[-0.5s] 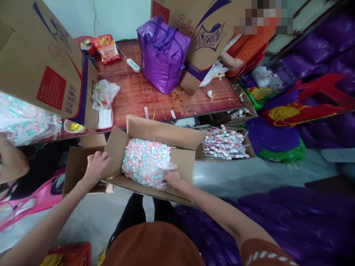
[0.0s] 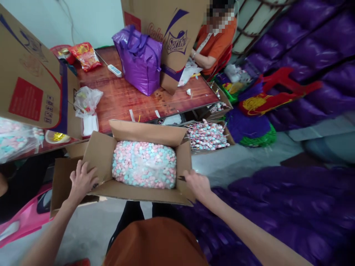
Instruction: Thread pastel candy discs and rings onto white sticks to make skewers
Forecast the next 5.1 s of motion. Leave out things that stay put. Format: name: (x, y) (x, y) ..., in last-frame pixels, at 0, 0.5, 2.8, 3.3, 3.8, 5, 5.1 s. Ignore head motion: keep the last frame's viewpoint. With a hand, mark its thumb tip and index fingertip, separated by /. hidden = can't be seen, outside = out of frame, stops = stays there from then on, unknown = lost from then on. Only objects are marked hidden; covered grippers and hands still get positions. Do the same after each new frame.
brown cardboard candy box with red lettering: (141, 164) (147, 162) hidden (158, 170) stops
clear bag of pastel candy: (144, 165) (144, 165) (144, 165) (144, 165) (144, 165) (154, 166) (153, 167)
small dark cutting tool: (182, 177) (201, 176) hidden hidden hidden hidden hidden
left hand: (96, 176)/(96, 171) (132, 161)/(132, 153) unknown
right hand: (188, 176)/(185, 176) (201, 177)/(198, 174) unknown

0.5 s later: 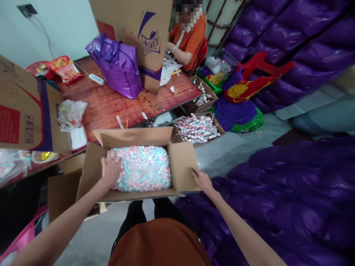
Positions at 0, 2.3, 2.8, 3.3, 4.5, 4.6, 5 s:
brown cardboard candy box with red lettering: (140, 166) hidden (150, 173) stops
clear bag of pastel candy: (140, 168) (140, 168) (140, 168) (140, 168) (149, 162) stops

